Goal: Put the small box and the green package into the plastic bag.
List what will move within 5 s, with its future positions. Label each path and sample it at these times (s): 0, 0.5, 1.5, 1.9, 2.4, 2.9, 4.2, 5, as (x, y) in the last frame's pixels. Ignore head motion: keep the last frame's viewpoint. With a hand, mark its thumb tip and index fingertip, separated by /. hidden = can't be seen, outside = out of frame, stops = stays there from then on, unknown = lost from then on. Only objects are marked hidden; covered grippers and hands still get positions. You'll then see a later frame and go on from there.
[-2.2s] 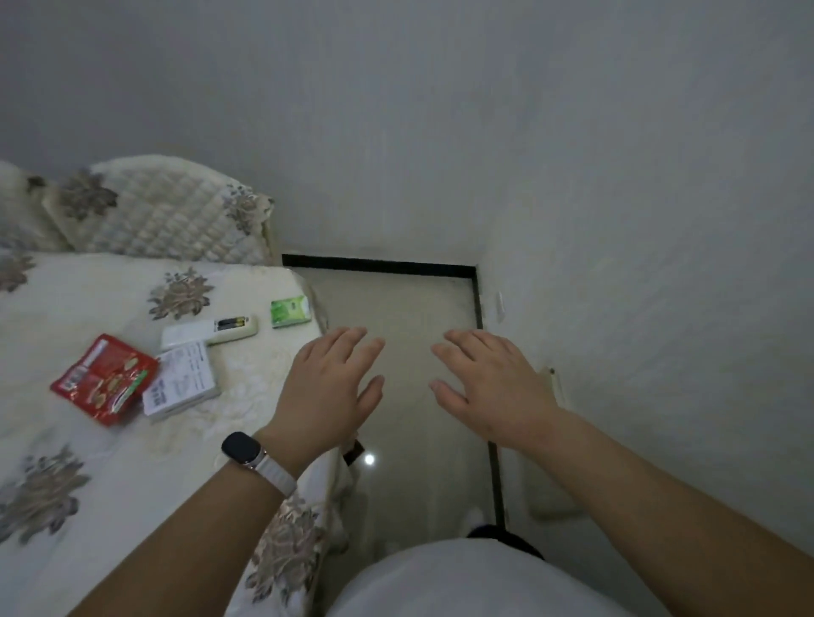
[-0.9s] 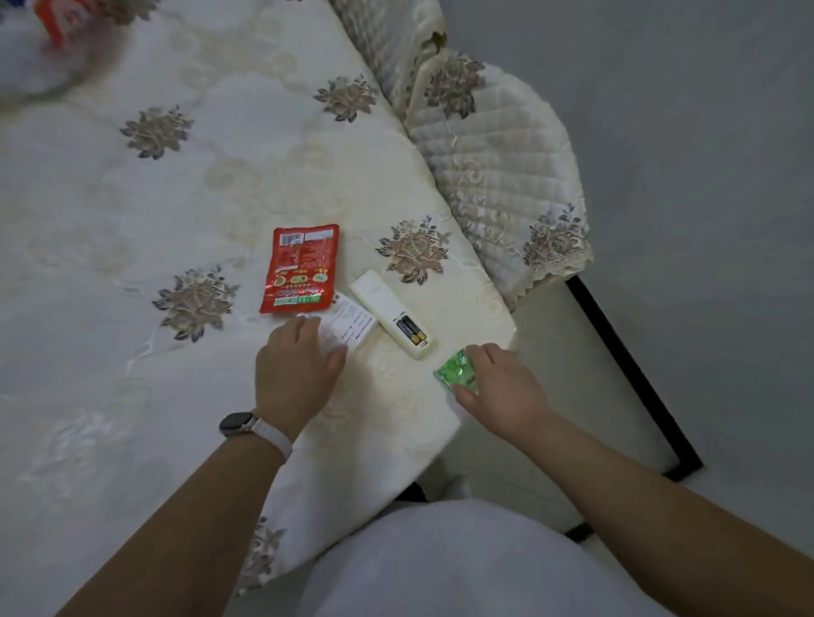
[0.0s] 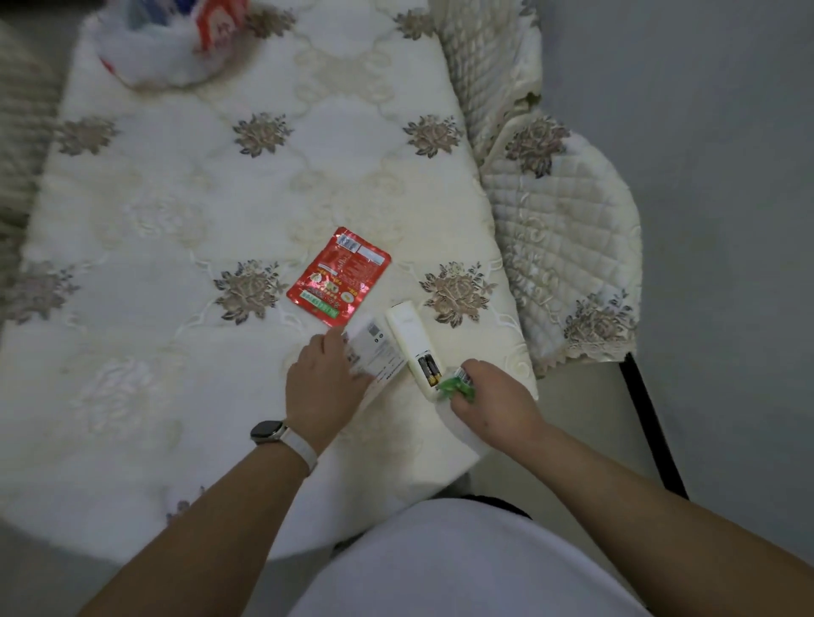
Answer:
small white box: (373, 355) (292, 411) outside outside outside outside outside outside
small green package: (455, 384) (380, 386) outside outside outside outside outside outside
left hand: (371, 374)/(342, 333) (288, 426)/(275, 431) outside outside outside outside outside outside
right hand: (452, 391)/(466, 389) (380, 395)/(397, 388) outside outside outside outside outside outside

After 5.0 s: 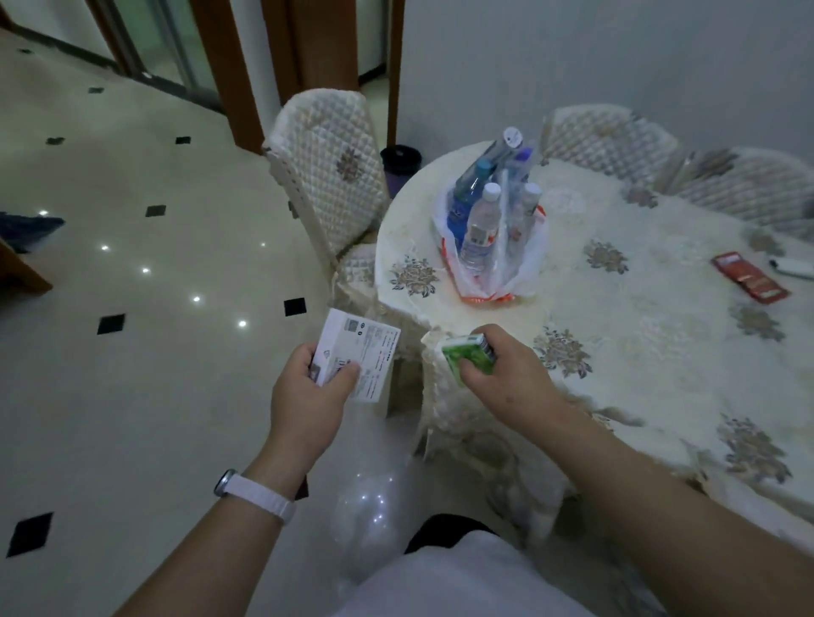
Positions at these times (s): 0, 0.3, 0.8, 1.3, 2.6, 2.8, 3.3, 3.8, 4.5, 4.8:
small white box: (356, 354) (383, 288) (403, 195) (413, 146) (412, 98) (412, 99) (417, 106) (420, 113) (417, 112) (416, 133)
small green package: (468, 355) (467, 300) (456, 216) (438, 178) (413, 178) (403, 177) (414, 179) (438, 212) (433, 197) (433, 197)
white and red plastic bag: (492, 248) (492, 248) (492, 248) (492, 248) (492, 248) (472, 237) (463, 220) (464, 223) (455, 203) (453, 202)
left hand: (354, 363)/(343, 355) (378, 306)/(372, 294) (394, 215)/(390, 206) (410, 176)/(410, 171) (420, 154)/(422, 145) (423, 157)/(424, 150) (425, 170)/(433, 162) (421, 168)/(434, 165) (426, 180)/(440, 175) (426, 188)/(433, 191)
right hand: (462, 361)/(473, 356) (464, 310)/(472, 308) (450, 232)/(456, 231) (435, 198)/(443, 196) (413, 201)/(416, 202) (402, 202)/(406, 202) (412, 203)/(420, 202) (433, 234)/(445, 238) (403, 207)/(399, 213) (402, 199)/(399, 212)

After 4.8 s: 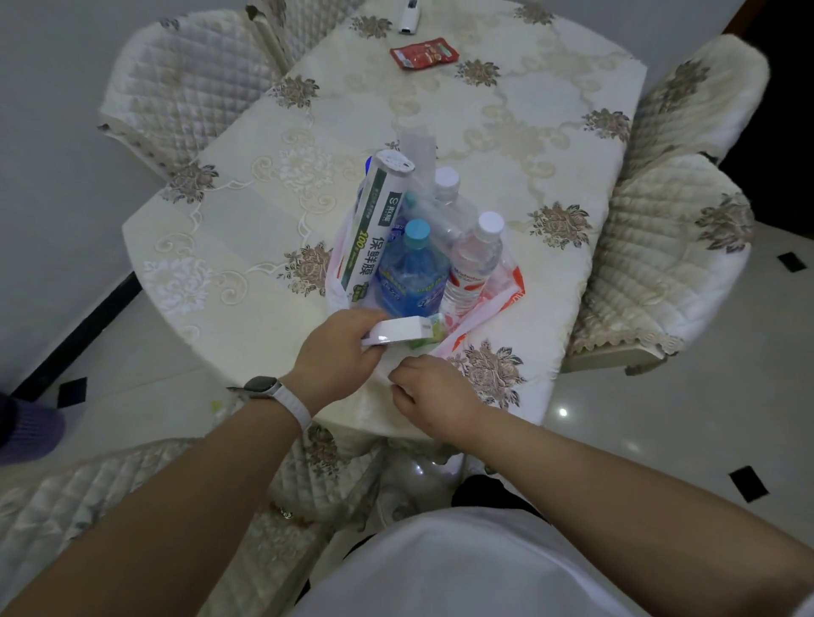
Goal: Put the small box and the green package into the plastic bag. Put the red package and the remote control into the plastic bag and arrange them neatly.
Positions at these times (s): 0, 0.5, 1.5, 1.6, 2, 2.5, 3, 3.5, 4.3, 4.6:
small white box: (401, 332) (391, 334) (384, 307) stops
roll of cling film: (374, 228) (374, 228) (374, 228) (374, 228) (370, 235) (353, 239) (378, 127) (355, 220) stops
white and red plastic bag: (424, 299) (421, 294) (414, 293) (415, 289) (417, 305) (416, 305) (411, 301) (386, 293) (380, 276) (380, 276)
left hand: (386, 341)/(394, 329) (366, 330)/(368, 312) (321, 343)/(322, 345) (319, 341)/(321, 341) (326, 301)/(323, 273) (305, 285)/(307, 288) (277, 285)/(277, 286) (260, 250)/(259, 248) (382, 355)/(380, 326) (579, 364)/(562, 325)
right hand: (395, 387)/(406, 396) (405, 368)/(411, 358) (386, 318)/(400, 312) (390, 322)/(401, 315) (374, 192)/(405, 145) (340, 214)/(357, 170) (381, 45)/outside (344, 188)/(363, 151) (464, 297)/(468, 274) (656, 339)/(644, 305)

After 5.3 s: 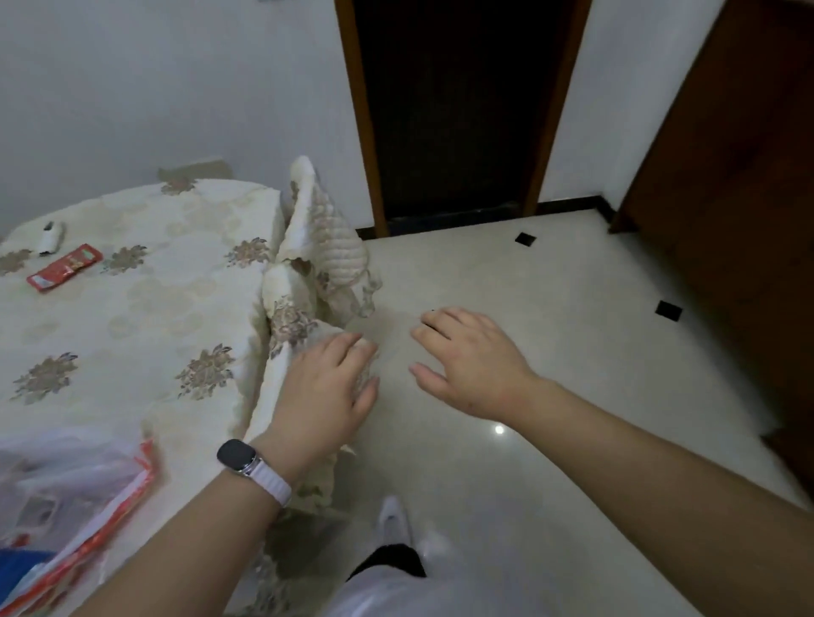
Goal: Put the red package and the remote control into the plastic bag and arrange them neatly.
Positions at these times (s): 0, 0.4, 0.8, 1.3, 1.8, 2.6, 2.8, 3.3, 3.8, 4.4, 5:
left hand: (371, 377)/(368, 349) (412, 261)/(412, 243) (420, 192)/(421, 180) (458, 117)/(455, 110) (409, 91)/(403, 85) (293, 77)/(285, 71) (270, 75)/(260, 73) (219, 71)/(207, 72) (137, 93)/(122, 96) (54, 134)/(38, 138) (25, 161)/(17, 173)
right hand: (415, 365)/(423, 338) (443, 261)/(450, 244) (449, 185)/(456, 174) (482, 111)/(483, 109) (427, 80)/(423, 79) (307, 63)/(301, 61) (281, 62)/(274, 62) (224, 56)/(212, 57) (141, 76)/(129, 78) (55, 118)/(40, 124) (10, 149)/(2, 163)

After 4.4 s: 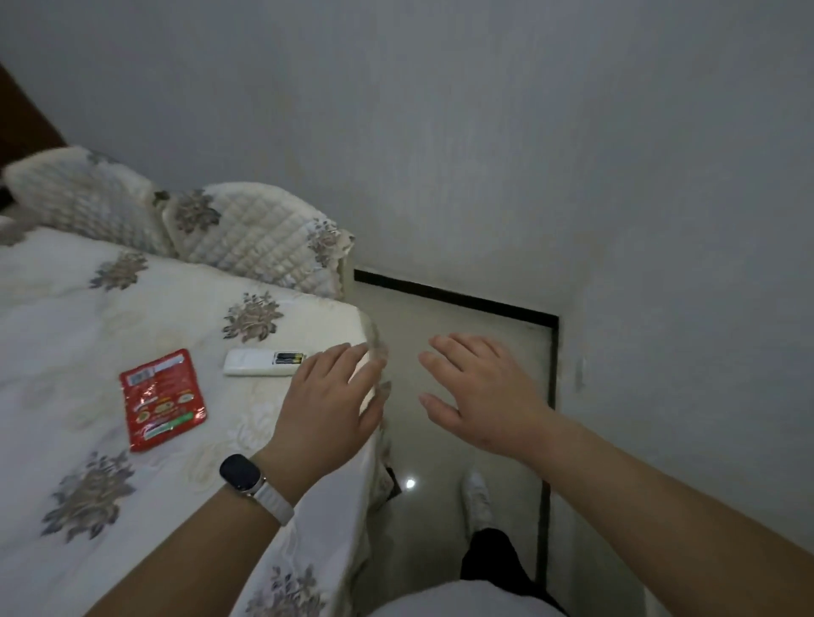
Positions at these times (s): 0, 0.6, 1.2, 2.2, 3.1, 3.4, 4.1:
red package: (163, 399) (163, 399) (162, 392) (184, 394) outside outside hidden
white remote control: (267, 363) (267, 363) (265, 363) (245, 348) (191, 494) outside hidden
left hand: (373, 395)/(371, 364) (284, 355)/(262, 344) (163, 405)/(136, 419) (181, 399)/(173, 404) outside outside unknown
right hand: (426, 396)/(429, 360) (352, 320)/(339, 308) (278, 364)/(272, 347) (255, 344)/(254, 343) (205, 489)/(185, 489) outside unknown

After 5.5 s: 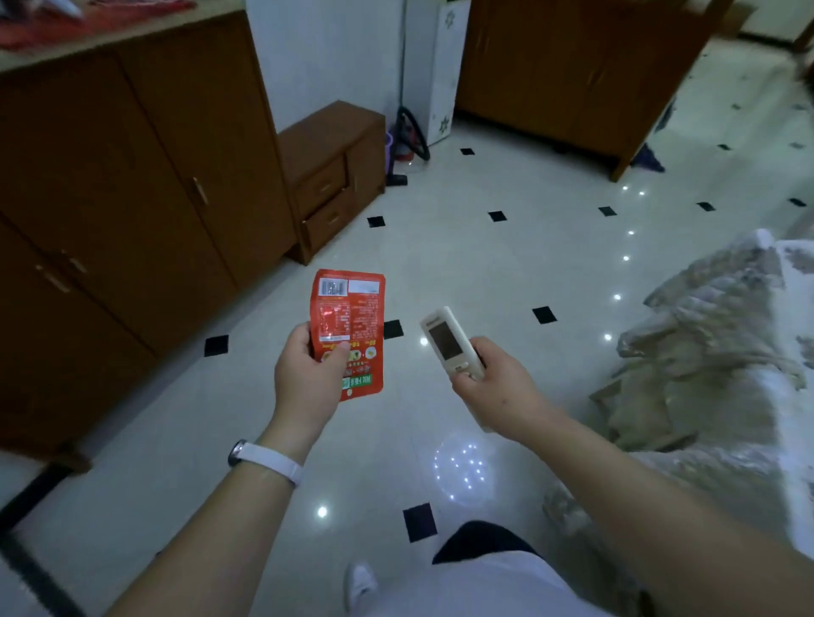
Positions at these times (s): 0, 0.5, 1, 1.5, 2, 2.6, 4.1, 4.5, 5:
red package: (348, 333) (437, 234) (551, 151) (627, 130) (718, 136) outside outside outside outside
white remote control: (457, 360) (509, 266) (617, 195) (682, 161) (760, 166) outside outside outside outside
left hand: (347, 334)/(338, 322) (434, 235)/(431, 224) (548, 151)/(549, 141) (624, 129)/(625, 125) (715, 135)/(721, 130) outside outside outside outside
right hand: (462, 372)/(460, 366) (504, 269)/(508, 267) (612, 197)/(615, 197) (677, 160)/(682, 160) (754, 166)/(761, 165) outside outside outside outside

